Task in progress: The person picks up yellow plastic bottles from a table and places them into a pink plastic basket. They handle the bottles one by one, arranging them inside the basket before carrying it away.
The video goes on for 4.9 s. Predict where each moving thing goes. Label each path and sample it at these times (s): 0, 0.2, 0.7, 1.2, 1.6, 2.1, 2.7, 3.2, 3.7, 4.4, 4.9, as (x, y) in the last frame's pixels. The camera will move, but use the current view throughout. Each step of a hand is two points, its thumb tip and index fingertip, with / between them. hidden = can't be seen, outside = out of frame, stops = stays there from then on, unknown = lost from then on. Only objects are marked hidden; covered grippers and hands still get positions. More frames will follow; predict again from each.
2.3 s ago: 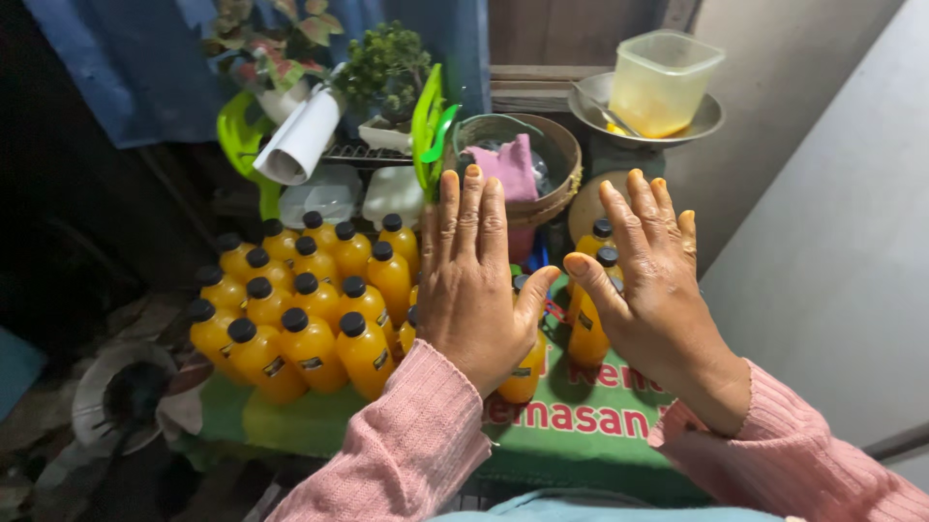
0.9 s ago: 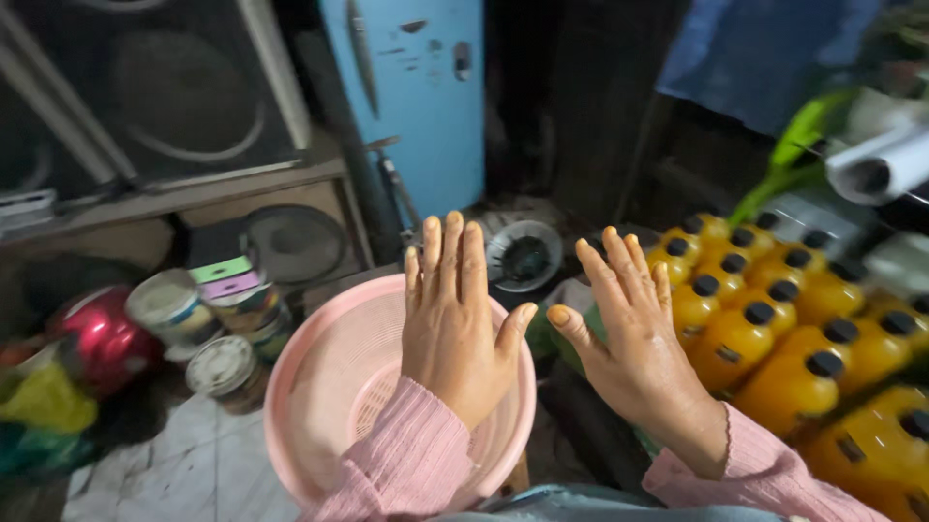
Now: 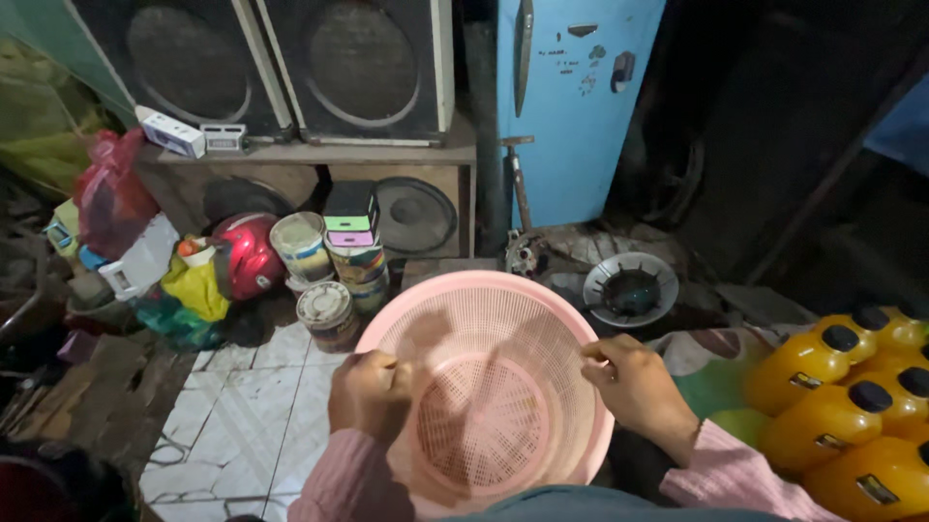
pink plastic basket: (482, 394) (470, 388) (442, 383) (443, 354) (464, 314) (513, 338) outside outside outside outside outside
left hand: (402, 364)/(389, 363) (372, 372)/(344, 363) (356, 363)/(332, 375) (358, 311)/(344, 318) (376, 259)/(354, 253) (435, 254)/(428, 241) (627, 340)/(619, 311) outside outside outside outside
right hand: (584, 368)/(586, 347) (577, 387)/(593, 343) (552, 398)/(590, 361) (590, 378)/(595, 360) (650, 380)/(644, 359) (728, 446)/(742, 432) outside unknown

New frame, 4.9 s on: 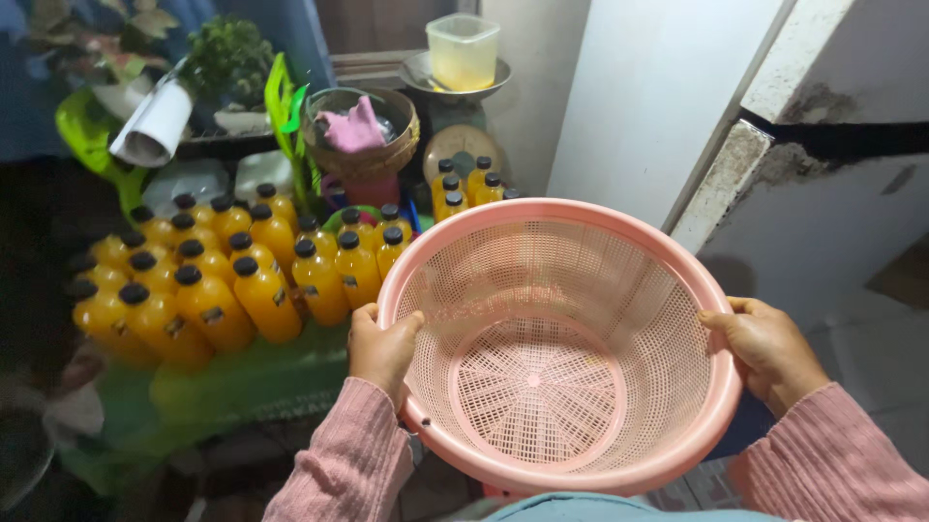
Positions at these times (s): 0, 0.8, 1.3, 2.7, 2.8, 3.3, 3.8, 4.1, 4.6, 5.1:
pink plastic basket: (555, 351) (518, 387) (516, 391) outside outside outside outside outside outside outside
left hand: (418, 317)/(385, 307) (351, 382)/(300, 389) (359, 415)/(345, 413) outside outside outside outside outside outside outside
right hand: (707, 315)/(707, 311) (630, 307)/(624, 307) (616, 303)/(611, 301) (336, 424)/(328, 391) (292, 461)/(283, 428) outside/(203, 497) outside/(186, 512) outside/(183, 521) outside (203, 438)/(198, 364)

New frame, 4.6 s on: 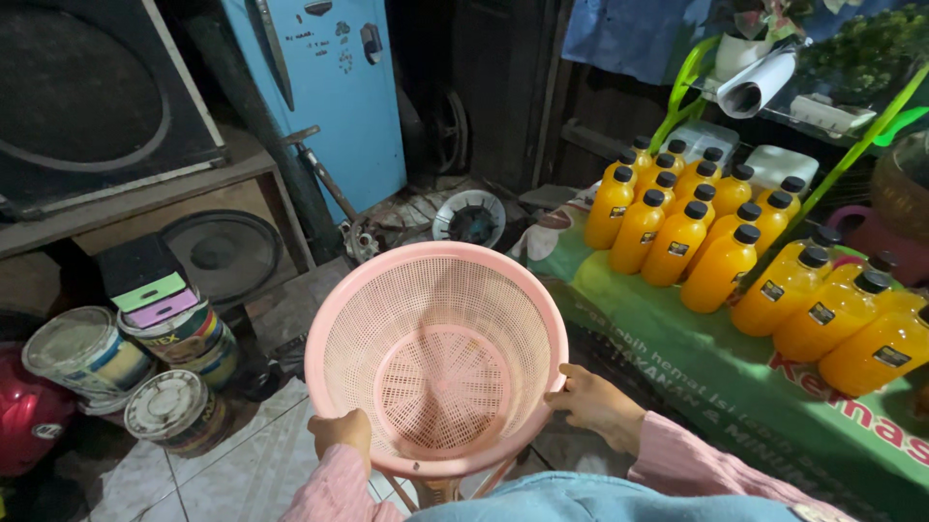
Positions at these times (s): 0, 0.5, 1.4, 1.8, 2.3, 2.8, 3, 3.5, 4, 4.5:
left hand: (353, 412)/(318, 414) (565, 287)/(533, 228) outside outside outside outside outside outside outside outside
right hand: (549, 401)/(554, 371) (669, 342)/(710, 293) outside outside outside outside outside outside outside outside

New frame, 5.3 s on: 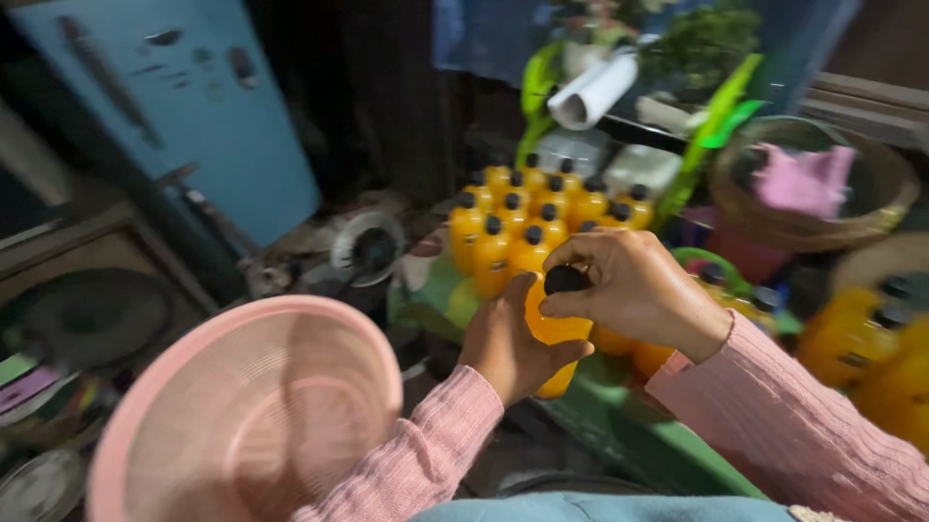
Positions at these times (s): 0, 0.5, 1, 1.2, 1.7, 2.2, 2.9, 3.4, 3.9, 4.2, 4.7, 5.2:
yellow bottle with black cap: (556, 328) (329, 348) (291, 429) (302, 439) (317, 453) (330, 459) (334, 453) stops
left hand: (585, 350)/(532, 274) (358, 362)/(320, 306) (293, 432)/(280, 405) (295, 450)/(286, 425) (294, 454)/(290, 426) (302, 463)/(295, 420) (355, 408)/(353, 365) (601, 384)/(606, 323) (905, 411)/outside outside outside outside
right hand: (551, 309)/(555, 273) (307, 335)/(307, 297) (277, 411)/(271, 389) (292, 422)/(285, 401) (314, 444)/(311, 414) (328, 453)/(324, 426) (362, 396)/(363, 363) (633, 375)/(667, 331) outside outside outside outside

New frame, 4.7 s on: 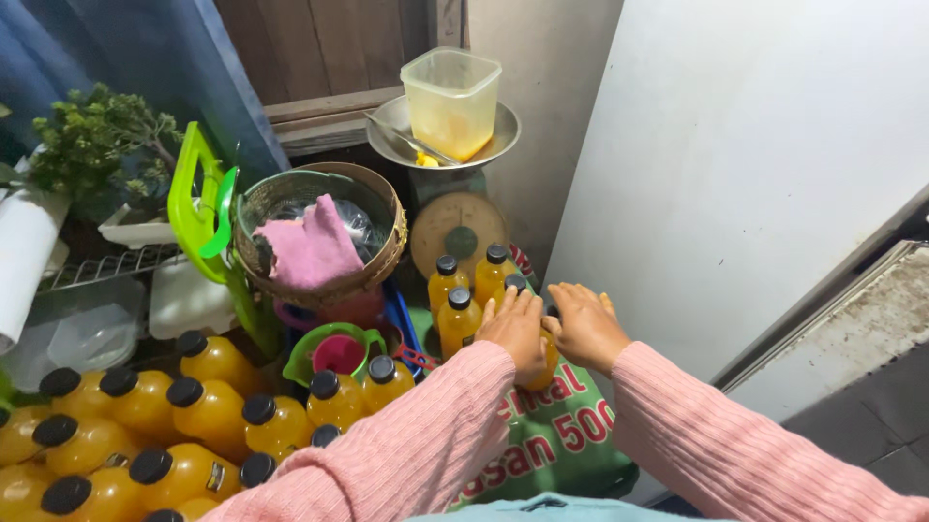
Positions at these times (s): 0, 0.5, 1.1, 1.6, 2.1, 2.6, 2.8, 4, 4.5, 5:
yellow bottle with black cap: (541, 357) (545, 351) (550, 369) (553, 365) (465, 434) outside outside outside outside outside
left hand: (544, 339)/(539, 294) (548, 342)/(544, 319) (547, 382)/(536, 337) (587, 400)/(538, 326) (501, 448)/(434, 390) outside outside outside outside outside
right hand: (541, 316)/(550, 282) (538, 326)/(537, 299) (545, 350)/(552, 323) (549, 355)/(551, 322) (450, 434)/(446, 392) outside outside outside outside outside

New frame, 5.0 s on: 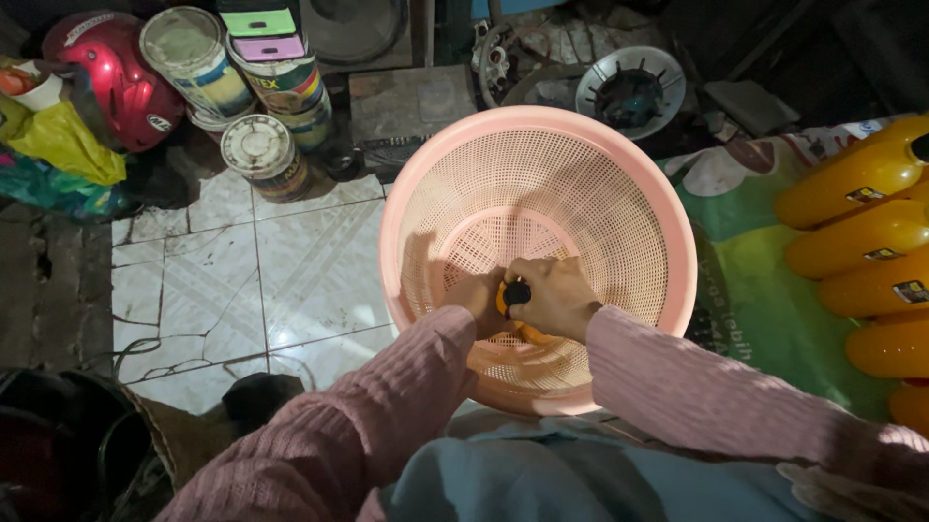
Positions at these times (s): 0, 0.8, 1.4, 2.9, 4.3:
left hand: (514, 328)/(508, 283) (539, 293)/(541, 245) (887, 382)/outside outside outside
right hand: (511, 311)/(514, 282) (545, 280)/(548, 249) (928, 392)/outside outside outside

